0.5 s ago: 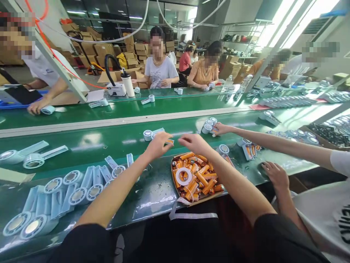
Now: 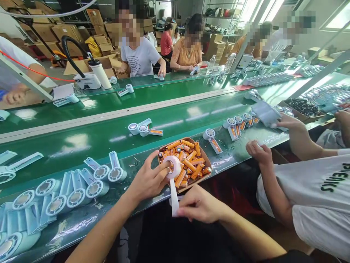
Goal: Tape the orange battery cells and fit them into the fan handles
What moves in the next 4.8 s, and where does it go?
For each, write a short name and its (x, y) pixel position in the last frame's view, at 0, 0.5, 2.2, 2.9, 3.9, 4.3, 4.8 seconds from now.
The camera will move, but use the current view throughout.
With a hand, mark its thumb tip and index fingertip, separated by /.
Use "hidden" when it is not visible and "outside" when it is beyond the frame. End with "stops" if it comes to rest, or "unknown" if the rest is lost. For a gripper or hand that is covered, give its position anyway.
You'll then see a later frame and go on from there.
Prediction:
white tape roll: (172, 167) (166, 167) (168, 148) (168, 148) (168, 146) (169, 151) (163, 161)
light blue fan housing: (139, 126) (139, 126) (148, 119) (137, 136) (149, 129) stops
orange battery cell: hidden (191, 160) (223, 132) (135, 131) (156, 130) stops
left hand: (165, 175)/(170, 172) (158, 175)/(170, 170) (148, 120)/(146, 121) (141, 135)/(139, 133) (169, 156)/(172, 152) (164, 159)/(172, 153) (158, 170)/(166, 166)
right hand: (177, 217)/(183, 224) (190, 157)/(187, 156) (202, 144)/(198, 141) (144, 133)/(142, 130) (185, 171)/(186, 176) (182, 171)/(179, 164) (176, 151)/(176, 148)

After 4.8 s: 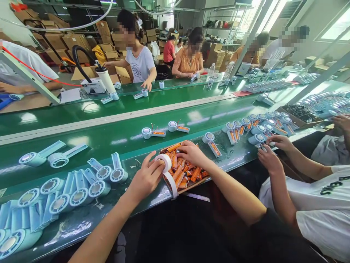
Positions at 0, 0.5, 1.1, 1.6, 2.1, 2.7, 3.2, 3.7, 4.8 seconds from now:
white tape roll: (163, 163) (164, 166) (177, 162) (171, 159) stops
light blue fan housing: (118, 169) (118, 169) (118, 169) (129, 153) (150, 139) (153, 139) (157, 138) (158, 136) hidden
orange battery cell: hidden (187, 158) (219, 126) (218, 151) (173, 136) (158, 134) (162, 132) (165, 131) (168, 133)
left hand: (158, 171)/(166, 168) (157, 174)/(171, 169) (177, 171)/(178, 163) (128, 168)/(133, 162) (146, 146)/(148, 143) (150, 143)/(152, 144) (156, 141)/(157, 141) (159, 140)/(158, 137) unknown
right hand: (176, 153)/(175, 151) (179, 167)/(175, 150) (213, 129)/(215, 124) (214, 150)/(218, 140) (168, 136)/(169, 127) (156, 135)/(155, 132) (160, 132)/(159, 131) (163, 131)/(161, 129) (166, 134)/(163, 131)

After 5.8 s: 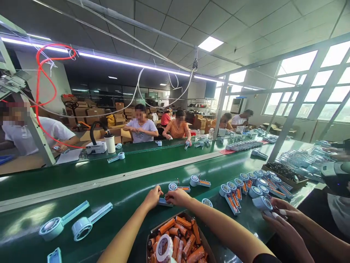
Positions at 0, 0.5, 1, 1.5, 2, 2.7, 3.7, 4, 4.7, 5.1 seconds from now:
white tape roll: (165, 248) (165, 248) (165, 248) (165, 248) (165, 248) (165, 248) (165, 248) (167, 254) (145, 256) outside
light blue fan housing: (163, 201) (162, 200) (166, 199) (169, 198) (173, 197) (179, 194) (189, 204) (195, 209) stops
left hand: (160, 193)/(163, 194) (168, 193)/(165, 190) unknown
right hand: (167, 201)/(165, 200) (164, 205)/(166, 202) (170, 201)/(168, 201) (172, 197)/(171, 200) (175, 199)/(172, 200) (178, 193)/(178, 196) (184, 194)/(183, 196) (187, 248)/(195, 256) outside (186, 233)/(187, 232)

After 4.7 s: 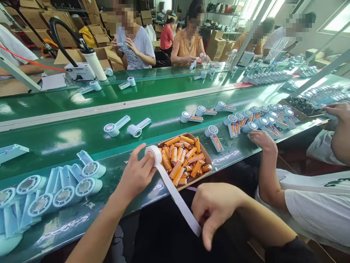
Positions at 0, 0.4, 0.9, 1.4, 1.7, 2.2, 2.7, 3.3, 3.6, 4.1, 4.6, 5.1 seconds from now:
white tape roll: (153, 156) (157, 162) (171, 170) (177, 169) (181, 169) (187, 160) stops
light blue fan housing: (138, 128) (138, 128) (138, 128) (138, 128) (138, 128) (155, 122) (159, 125) (162, 127) (163, 127) (167, 127) (170, 126) (173, 127)
orange battery cell: hidden hidden hidden (211, 180) (241, 173) (273, 168) (271, 146) (169, 126) (166, 126) (177, 126) hidden hidden
left hand: (155, 163)/(161, 159) (159, 172)/(161, 170) (165, 178)/(176, 175) (171, 176)/(174, 177) (186, 182)/(187, 178) (164, 126)/(160, 125) (153, 132)/(156, 128) unknown
right hand: (192, 222)/(199, 216) (187, 145)/(188, 145) (207, 152)/(202, 146) (188, 179)/(182, 162) (204, 153)/(208, 144) (222, 148)/(226, 135) (219, 137)/(221, 124) (165, 125)/(163, 121) (163, 128)/(164, 125) (176, 125)/(176, 121) (171, 127)/(169, 125) (177, 125)/(176, 125)

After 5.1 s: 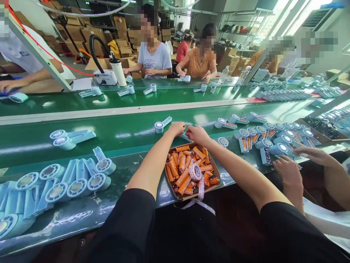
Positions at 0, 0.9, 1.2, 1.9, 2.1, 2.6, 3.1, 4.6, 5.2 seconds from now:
white tape roll: (195, 172) (195, 172) (197, 171) (170, 165) (173, 171) (183, 172) (188, 172) (209, 169) (191, 162)
light blue fan housing: (184, 136) (186, 127) (210, 121) stops
light blue fan housing: (162, 125) (162, 125) (162, 125) (162, 125) (162, 125) (162, 125) (162, 125) (162, 125) (194, 117)
orange battery cell: hidden hidden hidden hidden hidden (207, 149) (218, 145) (262, 156) (260, 175)
left hand: (187, 131)/(184, 128) (187, 129)/(187, 126) (191, 178)/(196, 173) (167, 174)/(171, 170) (172, 178)/(176, 174) (180, 180)/(185, 177) (184, 179)/(190, 177) (207, 175)/(209, 170) (199, 125)/(195, 121)
right hand: (187, 134)/(186, 134) (210, 147)/(212, 154) (223, 179)/(219, 187) (199, 158)/(199, 150) (205, 151)/(199, 147) (201, 151)/(194, 149) (203, 138)/(195, 138) (235, 154)/(241, 146) (253, 177)/(256, 169)

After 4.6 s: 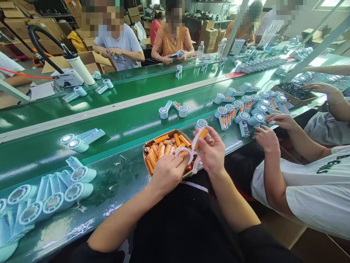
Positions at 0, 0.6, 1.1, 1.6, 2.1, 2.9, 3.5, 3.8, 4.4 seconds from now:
white tape roll: (184, 156) (168, 153) (168, 153) (168, 153) (168, 153) (166, 150) (169, 163) (170, 166) (189, 186)
light blue fan housing: (165, 110) (165, 106) (149, 124) (149, 124) (155, 116) stops
orange battery cell: (201, 135) (218, 152) (151, 111) (147, 121) (164, 118) stops
orange battery cell: hidden hidden hidden hidden hidden hidden (179, 140) (177, 158) (213, 126)
left hand: (183, 162)/(186, 156) (176, 113)/(172, 110) (151, 129)/(153, 129) (158, 121)/(157, 119) (169, 138)/(171, 133) (159, 157)/(167, 154) (161, 169)/(170, 167) (164, 170)/(168, 171) (182, 186)/(187, 184)
right hand: (204, 135)/(210, 126) (225, 152)/(229, 145) (168, 120)/(173, 116) (157, 129)/(156, 125) (171, 135)/(172, 136) (177, 154)/(172, 150) (185, 144)/(187, 142) (179, 162)/(181, 157) (208, 134)/(208, 131)

